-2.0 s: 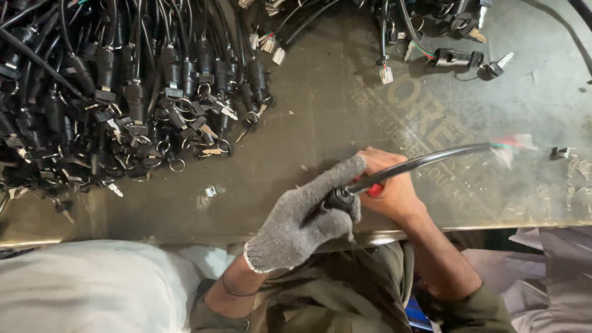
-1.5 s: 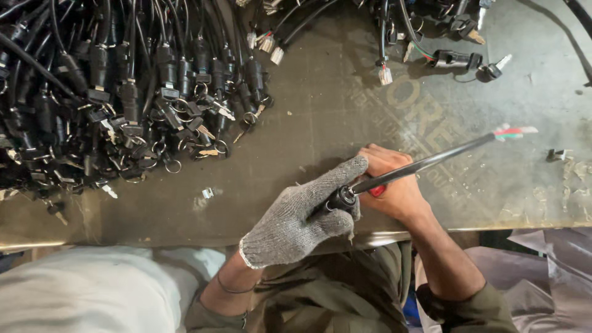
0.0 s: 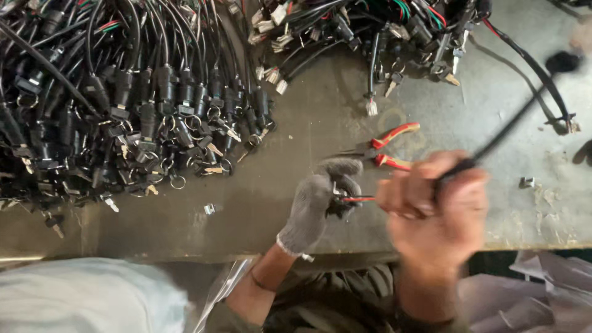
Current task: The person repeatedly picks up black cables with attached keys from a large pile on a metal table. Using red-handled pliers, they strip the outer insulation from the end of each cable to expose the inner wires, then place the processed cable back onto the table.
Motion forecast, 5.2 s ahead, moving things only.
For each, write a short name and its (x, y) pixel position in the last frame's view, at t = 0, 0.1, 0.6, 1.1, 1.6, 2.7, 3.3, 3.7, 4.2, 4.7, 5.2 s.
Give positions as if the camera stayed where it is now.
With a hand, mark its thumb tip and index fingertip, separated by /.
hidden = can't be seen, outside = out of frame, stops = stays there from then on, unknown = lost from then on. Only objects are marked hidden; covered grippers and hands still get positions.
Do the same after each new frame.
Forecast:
black cable with key switch: (444, 180) (446, 189) (372, 171) (363, 148) (362, 153) (405, 303) (395, 272) (454, 230) (375, 137) (395, 71) (492, 170)
bundle of black cables with keys and white connectors: hidden hidden hidden hidden hidden (358, 119) (358, 119) (358, 119) (364, 109) (380, 55) (374, 82)
left hand: (323, 178)/(355, 168) (303, 184)/(353, 169) (337, 200)/(337, 160) (335, 196)/(325, 149) (339, 196)/(338, 162) (366, 322)/(383, 320) (342, 260)/(346, 241) (289, 194)/(251, 152) (335, 204)/(278, 125) (350, 148)/(294, 74) (333, 172)/(279, 93)
right hand: (477, 182)/(422, 177) (491, 191)/(439, 184) (406, 138)/(411, 141) (348, 194)/(353, 182) (345, 191)/(352, 184) (409, 269)/(408, 251) (416, 268)/(411, 237) (431, 224)/(434, 206) (377, 136)/(373, 114) (395, 73)/(393, 51) (584, 137)/(539, 155)

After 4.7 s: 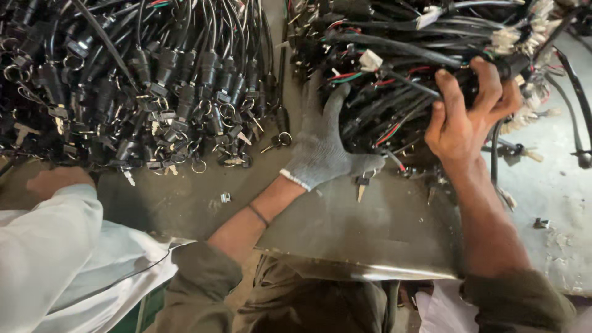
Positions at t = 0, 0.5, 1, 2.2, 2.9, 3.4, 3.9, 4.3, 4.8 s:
black cable with key switch: (439, 96) (522, 211) (357, 231) (310, 217) (297, 210) (318, 178) (311, 227) (353, 160) (332, 164)
bundle of black cables with keys and white connectors: (430, 79) (428, 108) (448, 102) stops
left hand: (380, 164)/(342, 83) (361, 185)/(327, 99) (371, 257)/(359, 217) (357, 221)/(354, 203) (361, 231)/(355, 206) (361, 229)/(371, 207) (358, 269)/(368, 252) (361, 235)/(368, 214) (309, 215)/(320, 205)
right hand: (439, 98)/(441, 77) outside/(575, 206) (357, 257)/(354, 246) (364, 241)/(375, 213) (371, 237)/(367, 210) (369, 230)/(358, 227) (362, 260)/(339, 248) (356, 235)/(364, 216) (506, 193)/(470, 172)

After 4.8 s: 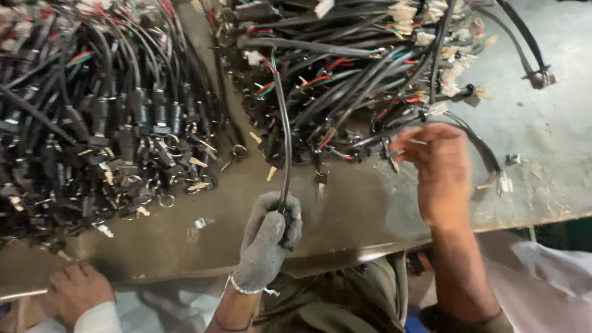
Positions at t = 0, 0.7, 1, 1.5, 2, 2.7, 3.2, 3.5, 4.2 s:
red-handled pliers: hidden hidden hidden hidden hidden (417, 107) (392, 175) (390, 177) (370, 173)
black cable with key switch: (288, 162) (328, 141) (334, 140) (343, 133) (352, 127) (349, 127) (318, 144) (332, 152) (365, 126)
left hand: (278, 217)/(289, 205) (305, 202)/(315, 196) (309, 203)/(317, 191) (318, 198)/(324, 185) (325, 195)/(328, 181) (319, 194)/(325, 182) (291, 220)/(302, 199) (302, 235)/(303, 212) (313, 169)/(307, 148)
right hand: (450, 142)/(420, 130) (393, 124)/(393, 108) (383, 115)/(392, 100) (397, 113)/(410, 90) (417, 94)/(419, 86) (450, 79)/(438, 81) (432, 167)/(416, 153) (392, 188)/(401, 149) (361, 182)/(376, 152)

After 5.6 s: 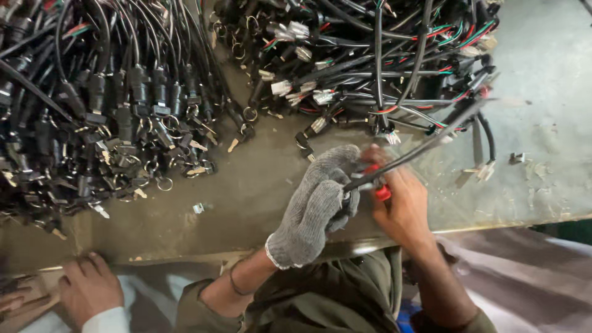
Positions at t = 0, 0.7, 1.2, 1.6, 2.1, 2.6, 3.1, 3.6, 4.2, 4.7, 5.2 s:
red-handled pliers: (377, 183) (372, 198) (369, 201) (366, 206) (397, 160) stops
black cable with key switch: (402, 160) (389, 160) (388, 163) (390, 164) (404, 169) hidden hidden hidden hidden hidden hidden
black cable with key switch: hidden hidden hidden hidden hidden hidden (529, 16) (448, 127) (331, 199) (437, 237) (360, 145)
left hand: (337, 195)/(347, 175) (350, 219)/(344, 162) (348, 214)/(340, 172) (350, 212)/(342, 168) (354, 229)/(350, 172) (333, 218)/(317, 173) (384, 178)/(372, 127) (375, 181)/(367, 152) (323, 185)/(334, 176) (416, 255)/(426, 252) (335, 191)/(347, 183)
right hand: (371, 189)/(371, 161) (358, 201)/(358, 181) (360, 204)/(366, 182) (360, 206)/(372, 194) (367, 196)/(363, 185) unknown

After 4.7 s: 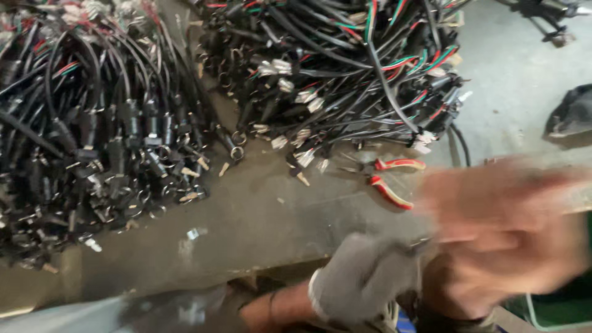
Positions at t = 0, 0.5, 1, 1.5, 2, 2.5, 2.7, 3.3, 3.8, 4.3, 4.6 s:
red-handled pliers: (380, 173) (380, 173) (380, 173) (380, 173) (380, 173) (380, 173) (380, 173) (380, 173) (397, 196) (355, 207) (349, 206)
black cable with key switch: (421, 246) (344, 163) (298, 219) (270, 192) (281, 189) (262, 206) (264, 216) (283, 142) (367, 166) (369, 164) (351, 154)
left hand: (404, 265)/(414, 261) (323, 208)/(335, 199) (336, 219)/(330, 199) (343, 209)/(335, 191) (342, 214)/(336, 192) (341, 233)/(342, 212) (343, 243)/(350, 217) (316, 202)/(321, 187) (331, 223)/(341, 205) (334, 234)/(327, 183) (339, 228)/(320, 180)
right hand: (494, 183)/(461, 214) (404, 161)/(395, 136) (351, 209)/(349, 185) (351, 216)/(353, 193) (347, 219)/(348, 197) (342, 218)/(331, 216) (343, 230)/(321, 218) (334, 213)/(352, 178) (364, 207)/(362, 188) (338, 205)/(350, 188) (346, 212)/(350, 192)

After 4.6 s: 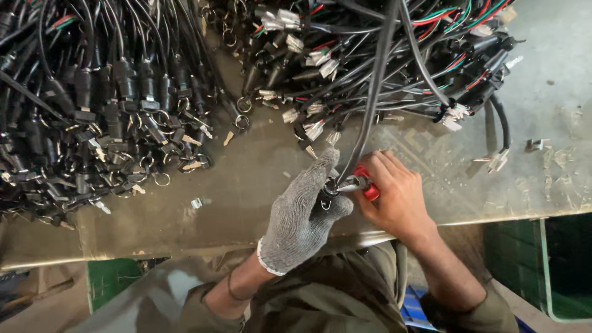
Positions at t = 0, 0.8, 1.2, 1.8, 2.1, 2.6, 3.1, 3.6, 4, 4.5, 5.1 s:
red-handled pliers: (363, 183) (362, 190) (369, 193) (366, 159) stops
black cable with key switch: (368, 125) (382, 131) (383, 136) hidden hidden hidden hidden hidden hidden hidden hidden
black cable with key switch: hidden hidden hidden (425, 18) (447, 113) (360, 167) (310, 177) (438, 233) (346, 121) (281, 171) (282, 166)
left hand: (349, 206)/(330, 154) (343, 204)/(330, 157) (348, 216)/(342, 165) (231, 138)/(171, 99) (326, 175)/(293, 121) (351, 199)/(353, 175) (278, 165)/(303, 157) (414, 258)/(422, 251) (329, 169)/(342, 156) (345, 187)/(322, 142) (347, 197)/(339, 173)
right hand: (359, 189)/(365, 168) (353, 194)/(364, 181) (356, 196)/(355, 169) (419, 39)/(429, 23) (469, 112)/(462, 114) (368, 184)/(363, 161) (326, 194)/(323, 176) (533, 215)/(483, 220) (383, 152)/(376, 121) (368, 182)/(364, 156) (357, 194)/(357, 171)

